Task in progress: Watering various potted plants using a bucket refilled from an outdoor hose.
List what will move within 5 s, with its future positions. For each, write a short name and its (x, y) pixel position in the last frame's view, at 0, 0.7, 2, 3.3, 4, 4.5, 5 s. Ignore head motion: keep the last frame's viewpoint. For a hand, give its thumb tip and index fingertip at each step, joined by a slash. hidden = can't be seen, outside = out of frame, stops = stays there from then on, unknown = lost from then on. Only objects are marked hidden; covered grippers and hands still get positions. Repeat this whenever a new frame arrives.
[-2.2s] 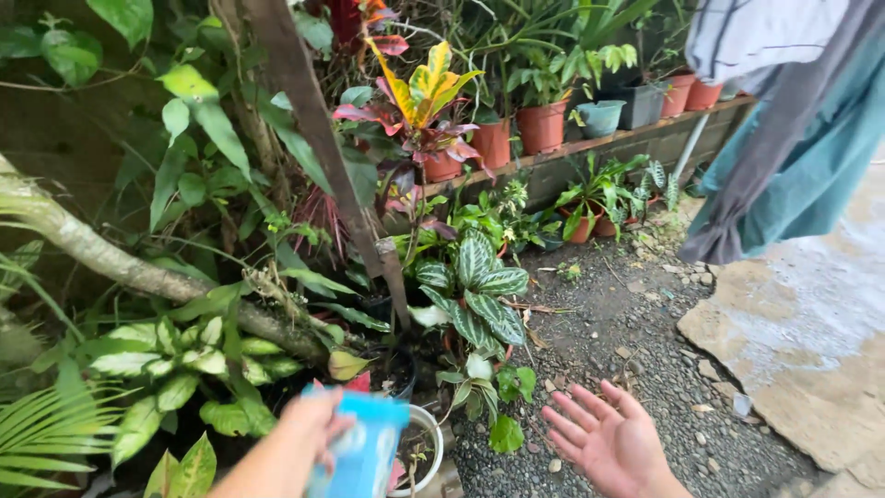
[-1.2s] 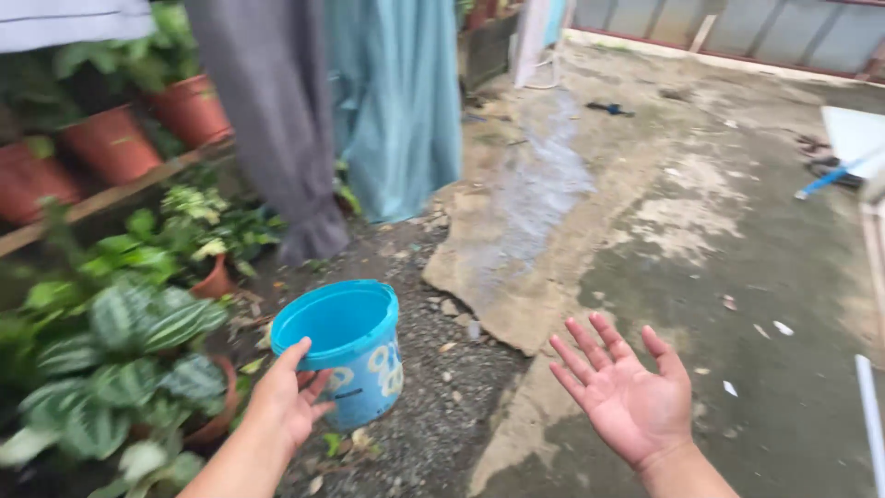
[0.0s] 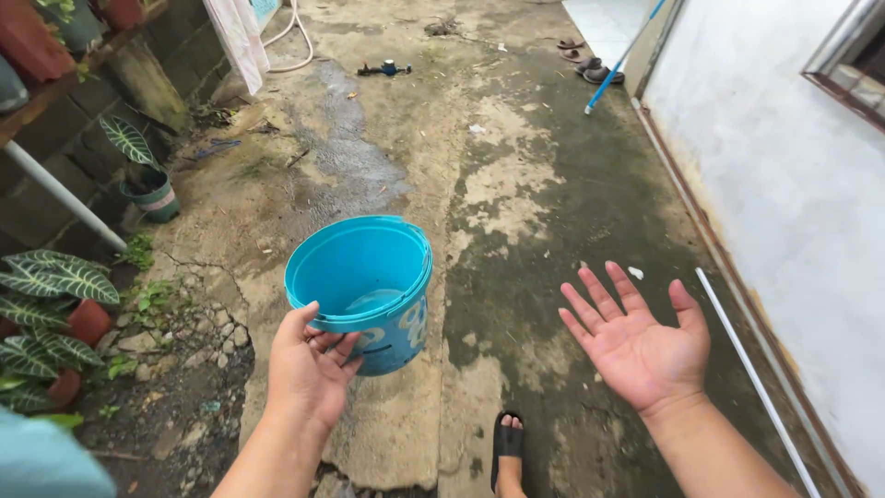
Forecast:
blue plastic bucket: (364, 293) (358, 106) outside outside outside outside outside
left hand: (313, 304)/(323, 321) (332, 109)/(338, 120) outside outside outside outside outside
right hand: (674, 275)/(611, 262) (526, 32)/(496, 45) outside outside outside outside outside

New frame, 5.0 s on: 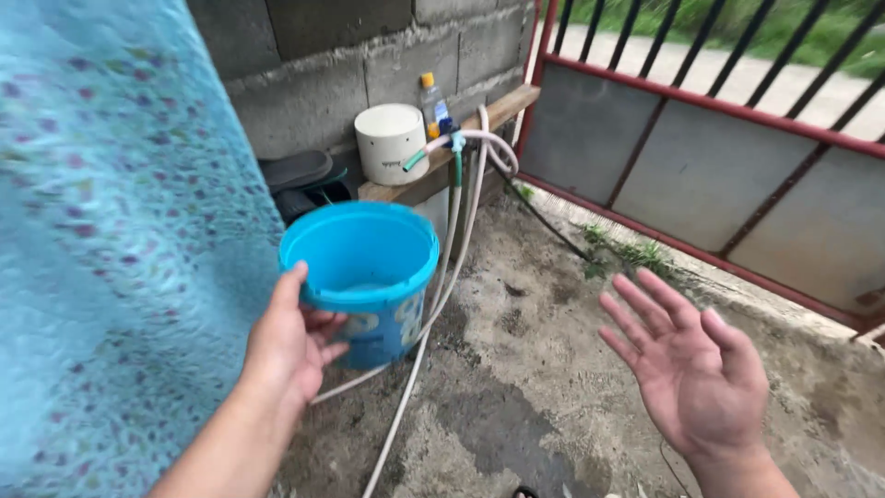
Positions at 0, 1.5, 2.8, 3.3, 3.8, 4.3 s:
blue plastic bucket: (362, 281) (387, 181) (412, 198) (413, 202) (410, 209) (407, 210)
left hand: (302, 272)/(318, 303) (368, 190)/(372, 204) (399, 200)/(395, 216) (403, 207)/(394, 226) (400, 214)/(395, 232) (399, 214)/(396, 230)
right hand: (705, 310)/(635, 274) (517, 70)/(487, 85) (454, 139)/(455, 133) (455, 141)/(451, 141) stops

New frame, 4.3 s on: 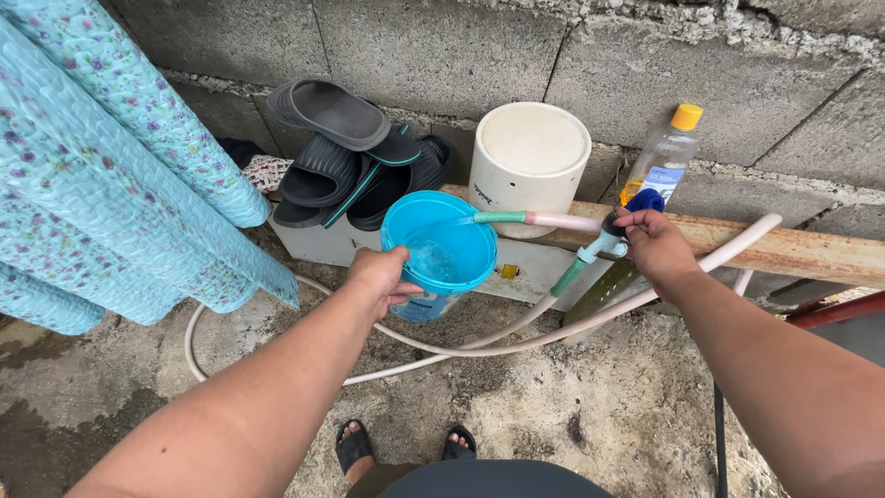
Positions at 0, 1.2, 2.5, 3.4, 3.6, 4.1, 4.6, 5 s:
black tap handle: (614, 223) (612, 225) (612, 226) (613, 225) (612, 225) (625, 226) (629, 233) (617, 231)
right hand: (629, 229)/(618, 228) (626, 232)/(616, 229) (625, 233)/(615, 231) (624, 231)/(615, 229) (624, 230)/(616, 229) (647, 210)/(632, 208) (643, 256)/(601, 221) (632, 260)/(600, 229)

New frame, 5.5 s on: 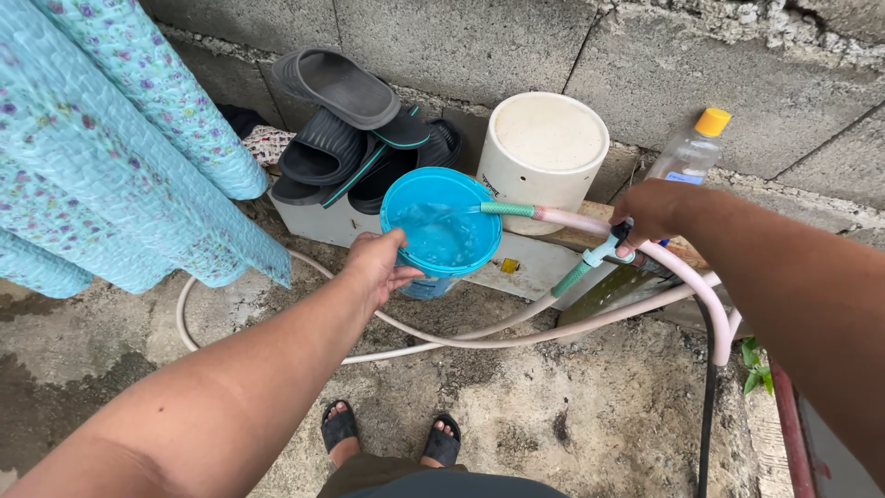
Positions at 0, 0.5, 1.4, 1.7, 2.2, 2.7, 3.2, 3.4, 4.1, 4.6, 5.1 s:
blue plastic bucket: (440, 232) (441, 234) (238, 378) outside outside hidden hidden hidden hidden hidden hidden
black tap handle: (622, 232) (603, 219) hidden hidden hidden hidden hidden hidden hidden hidden hidden
left hand: (404, 239)/(396, 240) (406, 242)/(399, 244) (184, 427)/(184, 422) outside outside unknown
right hand: (623, 259)/(614, 226) (583, 237)/(624, 241) (280, 381)/(302, 374) outside outside unknown

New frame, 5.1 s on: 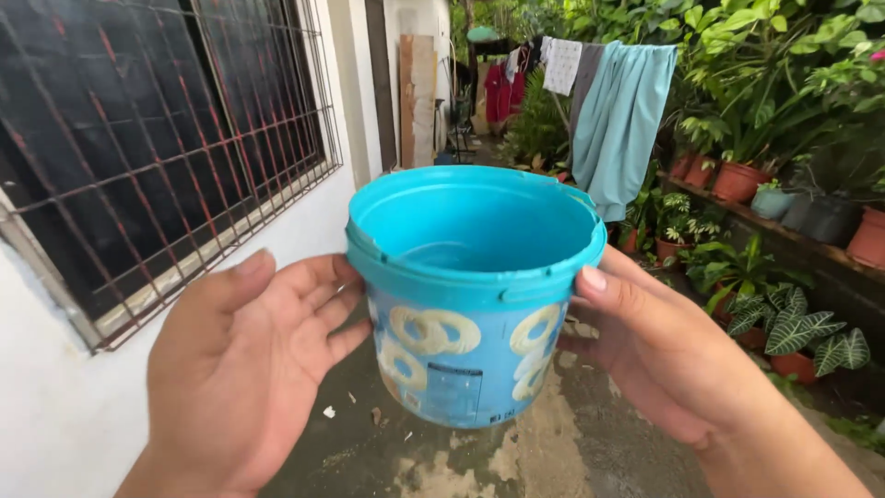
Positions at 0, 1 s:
blue plastic bucket: (473, 293) (477, 139)
left hand: (248, 261)/(367, 263) (408, 118)/(436, 136)
right hand: (590, 271)/(540, 237) (520, 128)/(510, 131)

